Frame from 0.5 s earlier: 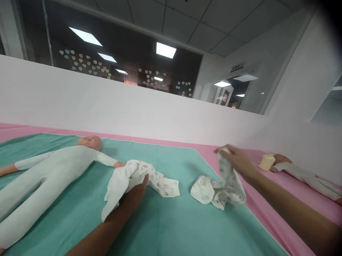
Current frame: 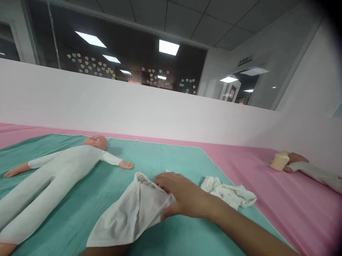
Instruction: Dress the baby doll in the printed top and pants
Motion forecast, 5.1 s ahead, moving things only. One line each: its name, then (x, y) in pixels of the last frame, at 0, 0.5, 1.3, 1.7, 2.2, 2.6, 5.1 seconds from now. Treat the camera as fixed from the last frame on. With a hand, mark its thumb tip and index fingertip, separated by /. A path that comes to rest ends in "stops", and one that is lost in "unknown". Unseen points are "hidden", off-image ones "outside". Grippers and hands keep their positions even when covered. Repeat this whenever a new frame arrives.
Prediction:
printed wrap top with white lining: (136, 210) (172, 166) (148, 193) (146, 212) (150, 227) (171, 221) (153, 204)
left hand: (176, 187)/(176, 183) (155, 173)/(156, 174) (139, 163)/(138, 164) (138, 162)/(138, 157) (144, 175)/(151, 180) (163, 246)/(157, 228) unknown
right hand: (162, 216)/(155, 183) (184, 149)/(179, 143) (149, 232)/(162, 226) (155, 227)/(153, 222) (168, 188)/(164, 175) (186, 172)/(185, 171) (185, 167)/(184, 169)

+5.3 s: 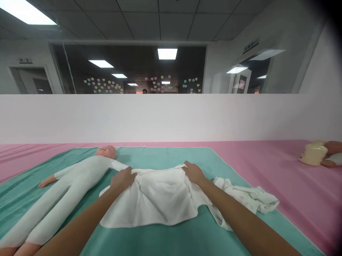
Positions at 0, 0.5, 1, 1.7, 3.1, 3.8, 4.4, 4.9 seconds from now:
printed wrap top with white lining: (159, 196) (161, 189) (155, 187) (163, 189) (164, 195) (159, 192) stops
left hand: (135, 173)/(133, 174) (164, 187)/(163, 180) (175, 211)/(177, 192) (180, 207)/(174, 219) (177, 177)/(179, 171) (184, 168)/(184, 165) (182, 165)/(182, 167) (186, 168)/(185, 162)
right hand: (184, 167)/(185, 169) (186, 169)/(187, 170) (197, 176)/(198, 176) (208, 171)/(206, 170) (206, 175)/(205, 174) (212, 171)/(210, 164) (207, 167)/(208, 169) (202, 170)/(202, 164)

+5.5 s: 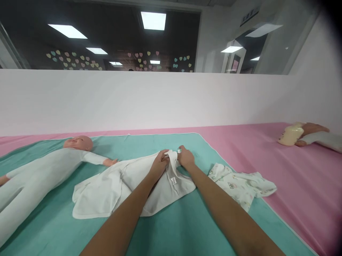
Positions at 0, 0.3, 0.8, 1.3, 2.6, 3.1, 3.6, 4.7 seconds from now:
printed wrap top with white lining: (136, 183) (137, 182) (136, 182) (136, 183) (137, 183) (139, 184) (142, 186) (144, 187)
left hand: (170, 159)/(169, 150) (171, 162)/(166, 148) (169, 159)/(165, 148) (169, 163)/(166, 150) (168, 165)/(166, 151) (161, 162)/(164, 155) (159, 166)/(164, 162) (93, 221)/(101, 223)
right hand: (179, 154)/(179, 149) (196, 156)/(194, 150) (189, 161)/(185, 162) (199, 162)/(194, 161) (179, 161)/(182, 165) (188, 164)/(188, 162) (164, 178)/(165, 167) (122, 182)/(123, 171)

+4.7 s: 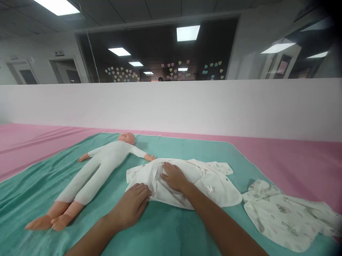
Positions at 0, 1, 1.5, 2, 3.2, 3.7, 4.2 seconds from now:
baby doll with white body: (108, 156) (108, 156) (109, 158) (110, 156) (186, 181) (192, 179) (197, 181)
printed wrap top with white lining: (182, 183) (181, 184) (164, 181) (164, 181) (164, 181) (154, 195) (149, 190)
left hand: (148, 198)/(152, 202) (114, 175)/(117, 165) (91, 158)/(101, 167) (96, 160)/(103, 164) (155, 161)/(154, 162) (151, 168)/(150, 170) (153, 164)/(156, 164)
right hand: (162, 174)/(161, 166) (155, 175)/(152, 181) (132, 141)/(132, 147) (121, 136)/(122, 141) (198, 145)/(198, 146) (149, 183)/(152, 177) (154, 171)/(157, 169)

